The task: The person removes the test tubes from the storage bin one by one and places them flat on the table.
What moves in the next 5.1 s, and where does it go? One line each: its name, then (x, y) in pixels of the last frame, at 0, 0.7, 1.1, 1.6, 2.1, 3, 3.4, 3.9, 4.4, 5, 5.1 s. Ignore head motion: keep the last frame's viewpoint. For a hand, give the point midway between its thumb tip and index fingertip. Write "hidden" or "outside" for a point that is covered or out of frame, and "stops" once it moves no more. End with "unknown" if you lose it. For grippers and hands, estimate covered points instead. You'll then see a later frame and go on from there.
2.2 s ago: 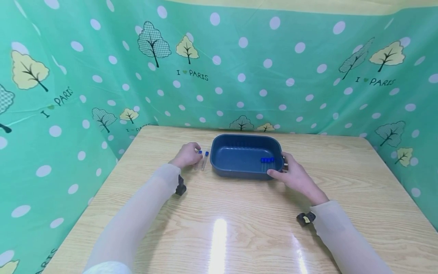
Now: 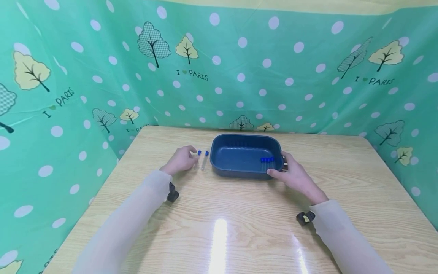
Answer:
left hand: (194, 156) (197, 157) (200, 156) (209, 152) (217, 151) (233, 154) (238, 155) (245, 156) (251, 157) (257, 157) (258, 157)

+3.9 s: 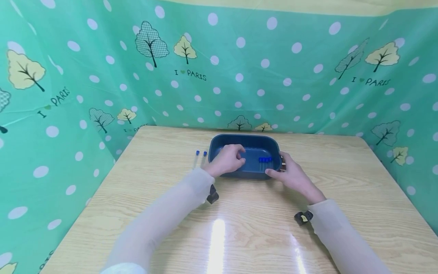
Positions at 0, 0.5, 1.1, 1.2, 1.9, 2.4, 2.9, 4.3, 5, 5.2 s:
left hand: (243, 156) (249, 157) (255, 157) (256, 157) (260, 158) stops

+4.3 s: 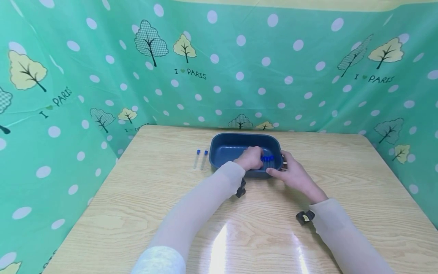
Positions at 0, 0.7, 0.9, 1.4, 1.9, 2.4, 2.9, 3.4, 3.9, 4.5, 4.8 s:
clear test tube with blue cap: (262, 163) (261, 162) (262, 162) (258, 160) (258, 157) (256, 157) (254, 155) (251, 154) (248, 153) stops
left hand: (260, 160) (260, 160) (260, 160) (258, 158) (259, 156) (258, 156) (256, 154) (253, 153) (250, 152) (247, 152) (246, 152)

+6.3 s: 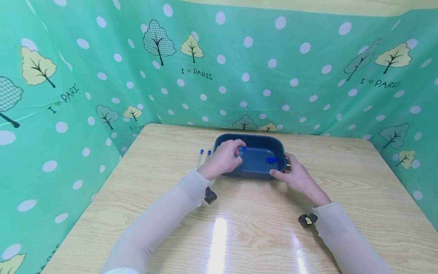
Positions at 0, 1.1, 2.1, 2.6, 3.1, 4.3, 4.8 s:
clear test tube with blue cap: (240, 152) (229, 151) (217, 151) (211, 149) (205, 149) (195, 151) (194, 152)
left hand: (240, 152) (229, 152) (218, 150) (211, 149) (205, 149) (196, 150) (194, 152)

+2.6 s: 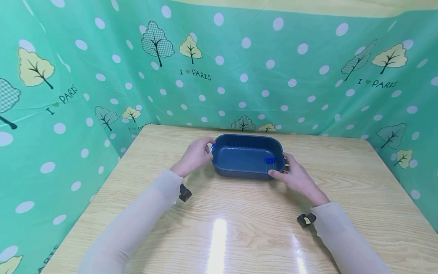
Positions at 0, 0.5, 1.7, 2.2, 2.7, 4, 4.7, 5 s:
clear test tube with blue cap: (210, 150) (204, 150) (194, 152) (193, 152) (193, 155) (195, 160) stops
left hand: (210, 149) (204, 149) (195, 151) stops

